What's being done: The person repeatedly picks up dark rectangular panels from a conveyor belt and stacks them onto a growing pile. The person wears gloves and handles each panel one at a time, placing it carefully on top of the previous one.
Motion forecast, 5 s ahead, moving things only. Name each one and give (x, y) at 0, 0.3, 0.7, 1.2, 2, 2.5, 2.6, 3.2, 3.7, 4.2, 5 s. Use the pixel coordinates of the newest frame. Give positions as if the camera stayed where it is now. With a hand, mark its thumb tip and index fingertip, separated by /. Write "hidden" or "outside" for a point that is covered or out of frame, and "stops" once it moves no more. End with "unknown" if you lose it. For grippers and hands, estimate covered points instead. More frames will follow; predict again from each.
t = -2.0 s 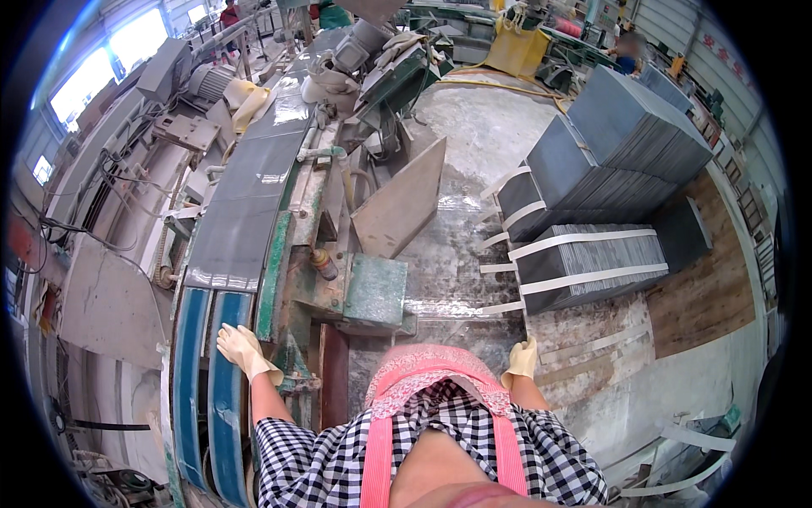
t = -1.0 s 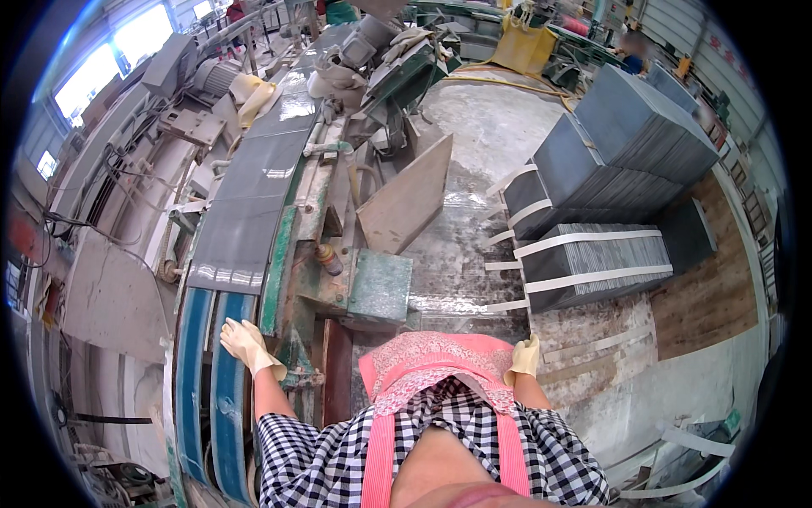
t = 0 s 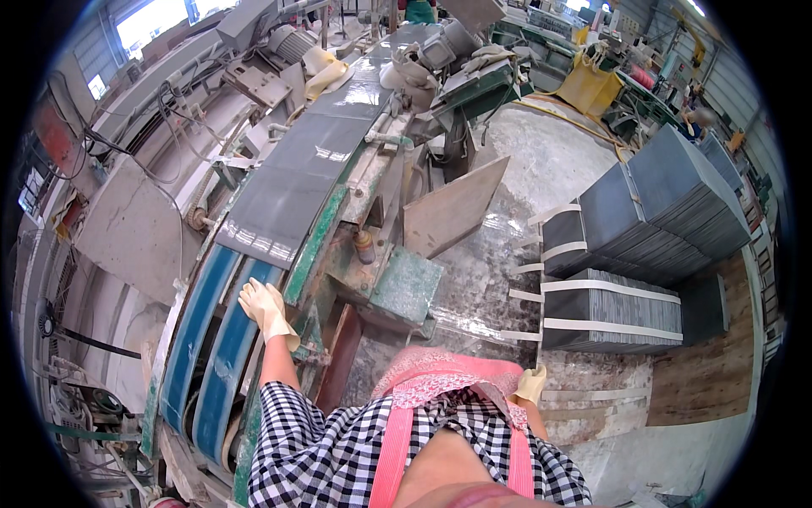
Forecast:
left hand: (265, 285)/(252, 279) (266, 285)/(253, 280) (265, 285)/(252, 279) (266, 285)/(252, 280) (269, 280)/(257, 269) (277, 281)/(268, 266) (276, 282)/(266, 267) (273, 280)/(263, 268) stops

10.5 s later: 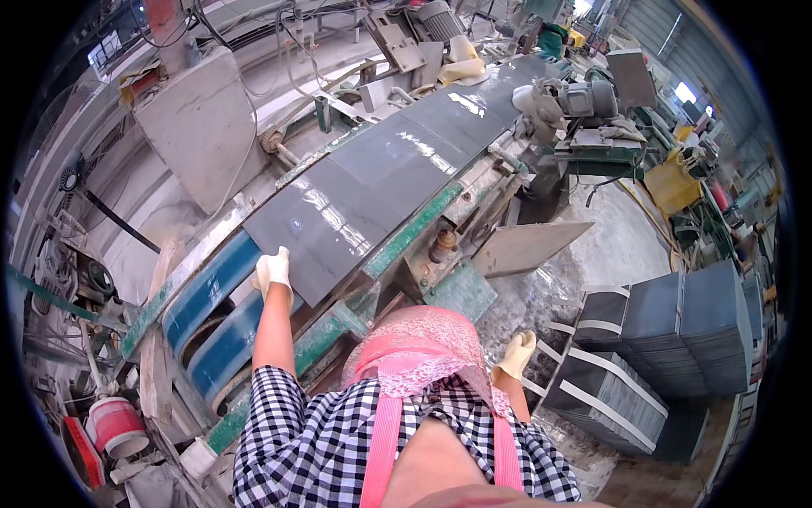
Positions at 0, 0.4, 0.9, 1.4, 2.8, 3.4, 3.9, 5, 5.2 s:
dark gray stone panel: (317, 229) (312, 238) (241, 259) (252, 253) (642, 449) (664, 417) (673, 425) (681, 431) (681, 431)
left hand: (285, 248)/(275, 260) (272, 251)/(275, 260) (187, 276)/(199, 278) (174, 268)/(176, 264) (629, 424)/(633, 427) (665, 397)/(658, 401) (678, 411)/(676, 413) (683, 422)/(682, 418) (649, 400)/(642, 400)
right hand: (521, 338)/(530, 332) (528, 297)/(521, 295) (306, 235)/(310, 229) (268, 219)/(270, 221) (632, 480)/(631, 478) (659, 444)/(656, 440) (665, 450)/(665, 443) (661, 466)/(655, 455) (631, 492)/(625, 491)

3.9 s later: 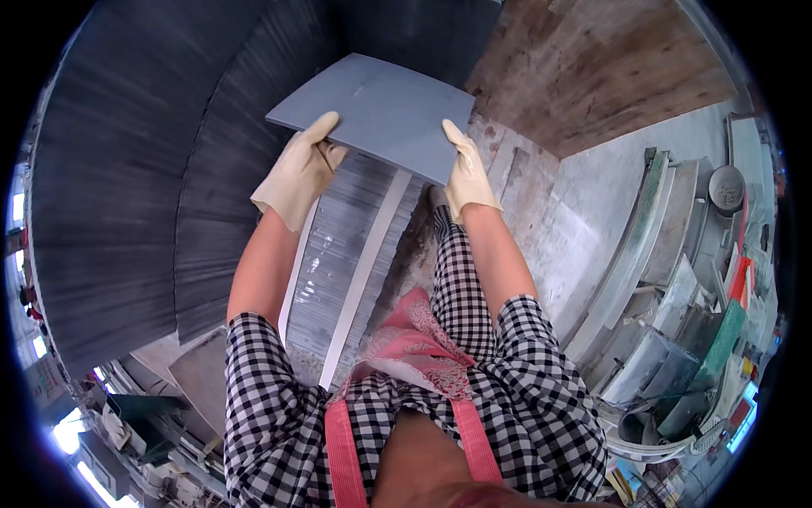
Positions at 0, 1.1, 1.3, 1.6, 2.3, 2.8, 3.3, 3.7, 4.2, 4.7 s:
dark gray stone panel: (374, 112) (409, 25) stops
left hand: (329, 116)/(341, 111) (371, 69)/(365, 54) (312, 220)/(319, 220) (288, 333)/(292, 343) (268, 373)/(277, 365) (269, 395)/(276, 388) (286, 425)/(290, 417) (293, 473)/(293, 470) outside outside
right hand: (452, 123)/(429, 116) (505, 73)/(468, 79) (548, 123)/(540, 120) (489, 67)/(482, 69) (493, 314)/(498, 313) (484, 330)/(488, 328) (474, 345)/(477, 339) (463, 352)/(467, 346) (396, 387)/(400, 378) (345, 421)/(348, 415)

